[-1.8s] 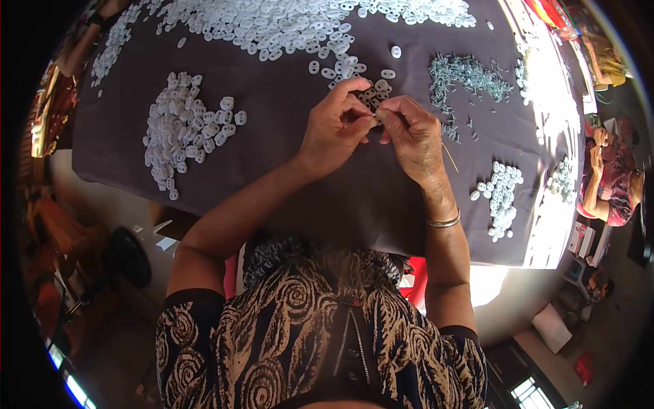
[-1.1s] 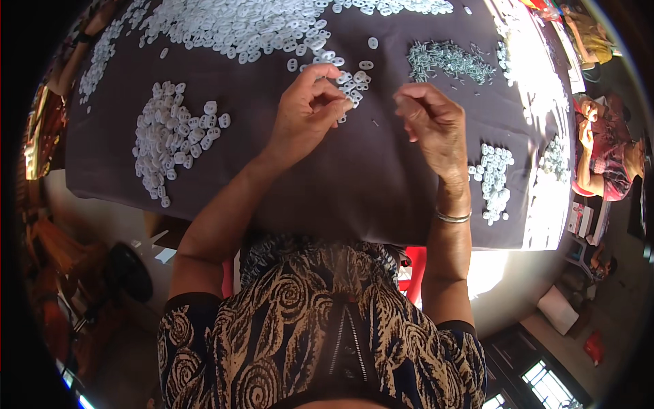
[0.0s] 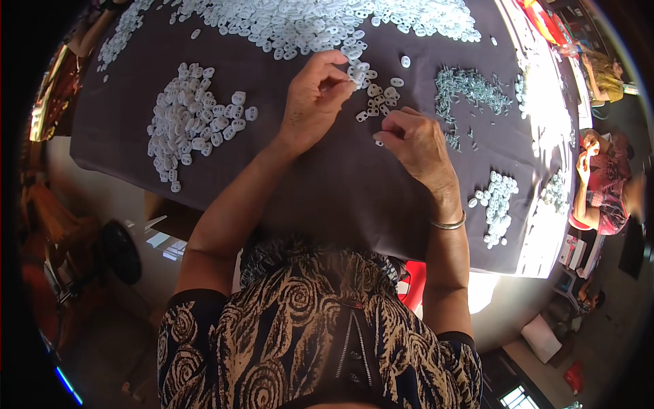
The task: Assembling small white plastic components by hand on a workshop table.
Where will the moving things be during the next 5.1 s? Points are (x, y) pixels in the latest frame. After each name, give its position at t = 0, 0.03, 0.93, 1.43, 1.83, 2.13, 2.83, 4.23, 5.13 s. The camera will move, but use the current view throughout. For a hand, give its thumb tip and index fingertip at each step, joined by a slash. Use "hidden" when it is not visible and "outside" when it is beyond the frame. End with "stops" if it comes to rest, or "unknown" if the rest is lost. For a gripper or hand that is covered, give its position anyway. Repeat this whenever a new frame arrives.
white plastic base piece: (354, 81) (351, 79) (348, 75) (357, 82) (371, 97) (374, 104) (375, 106) (372, 99) (370, 109)
white oval plastic cover: (396, 82) (396, 82) (396, 82) (393, 85) (392, 83) (382, 88) (381, 94) (374, 98) (370, 109)
left hand: (356, 87)/(350, 64) (353, 85)/(346, 62) (349, 79)/(342, 58) (356, 87)/(351, 65) (368, 100)/(365, 77) (373, 108)/(374, 77) (373, 107)/(379, 79) (365, 96)/(374, 79) (364, 104)/(379, 91)
right hand: (386, 136)/(394, 132) (389, 137)/(396, 132) (420, 82)/(422, 80) (397, 84)/(400, 80) (394, 83)/(396, 79) (386, 85)/(385, 82) (386, 90)/(384, 87) (369, 107)/(375, 94) (356, 116)/(377, 110)

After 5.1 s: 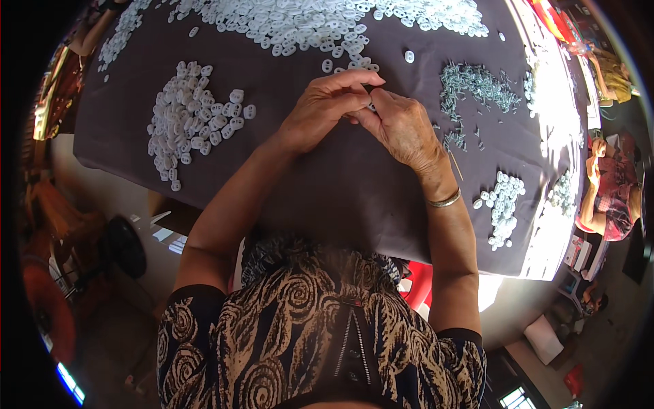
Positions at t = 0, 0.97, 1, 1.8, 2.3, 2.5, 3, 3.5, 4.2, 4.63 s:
white plastic base piece: (371, 105) (318, 105) (307, 105) hidden hidden hidden hidden hidden hidden hidden
white oval plastic cover: (371, 105) (318, 105) (307, 105) hidden hidden hidden hidden hidden hidden hidden
white plastic base piece: hidden hidden hidden hidden (394, 102) (387, 87) (381, 78) (377, 79) (385, 87) (376, 80)
small white two-hole insert: hidden hidden hidden hidden hidden (381, 101) (381, 101) (379, 101) (406, 96) (406, 96)
left hand: (365, 101)/(380, 87) (315, 92)/(318, 90) (305, 93)/(307, 92) (379, 96)/(392, 82) (388, 101)/(405, 84) (387, 90)/(393, 74) (382, 73)/(388, 68) (377, 73)/(385, 67) (382, 86)/(385, 76) (373, 76)/(378, 70)
right hand: (356, 113)/(379, 106) (456, 65)/(448, 84) (461, 64)/(453, 82) (406, 103)/(408, 98) (404, 103)/(408, 104) (409, 100)/(410, 97) (408, 90)/(409, 83) (384, 99)/(389, 93) (424, 86)/(424, 84) (408, 114)/(411, 110)

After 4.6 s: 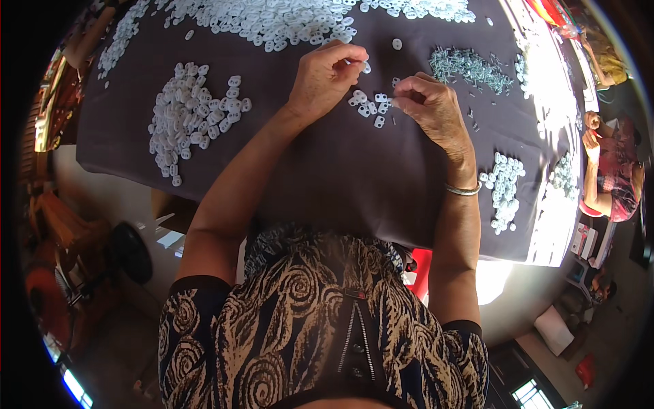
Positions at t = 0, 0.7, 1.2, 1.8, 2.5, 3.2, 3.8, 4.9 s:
white plastic base piece: (365, 67) (374, 72) (378, 81) (381, 80) (381, 75) (382, 80) (382, 81) (377, 77)
small white two-hole insert: (393, 102) (396, 82) (380, 80) (382, 80) (381, 75) (383, 80) (383, 81) hidden
tiny metal spring: (393, 121) (393, 121) (393, 121) (393, 121) (389, 98) (384, 75) (383, 78) hidden
left hand: (361, 65)/(366, 58) (371, 74)/(375, 66) (377, 82)/(382, 59) (378, 81)/(382, 62) (377, 77)/(378, 54) (377, 82)/(376, 54) (379, 82)/(376, 56) (373, 80)/(370, 51)
right hand: (399, 98)/(402, 95) (401, 83)/(397, 77) (390, 77)/(386, 76) (389, 82)/(383, 83) (399, 121)/(404, 118) (390, 67)/(385, 66) (388, 72)/(385, 72) (407, 61)/(403, 60)

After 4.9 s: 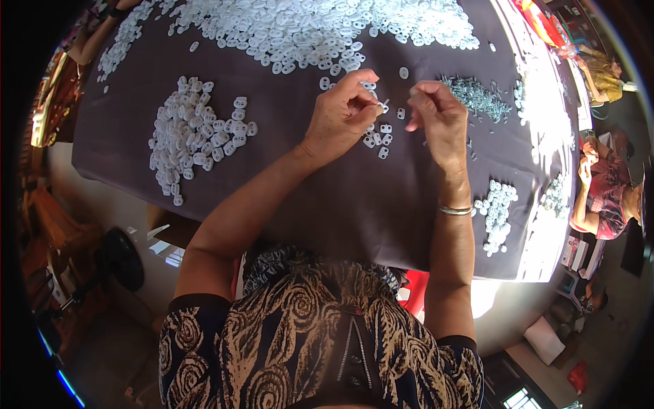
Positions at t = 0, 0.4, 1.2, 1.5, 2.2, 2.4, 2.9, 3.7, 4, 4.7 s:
white oval plastic cover: (404, 73) (406, 77) (411, 84) (403, 98) (398, 108) (399, 110) (387, 117) (389, 110) (385, 114) (381, 121)
white plastic base piece: (383, 107) (378, 96) (385, 102) (388, 111) (389, 120) (390, 122) (387, 121) (389, 111) (386, 114) (381, 121)
left hand: (379, 110)/(378, 80) (375, 98)/(372, 74) (380, 105)/(378, 80) (385, 112)/(385, 87) (385, 121)/(388, 94) (385, 123)/(389, 96) (385, 120)/(387, 91) (384, 108)/(387, 91) (382, 111)/(385, 91) (376, 112)/(394, 102)
right hand: (414, 93)/(410, 92) (399, 70)/(409, 67) (415, 85)/(410, 73) (409, 98)/(401, 88) (404, 105)/(400, 98) (403, 108)/(401, 99) (396, 113)/(390, 107) (384, 118)/(385, 98) (374, 119)/(381, 98) (367, 122)/(379, 118)

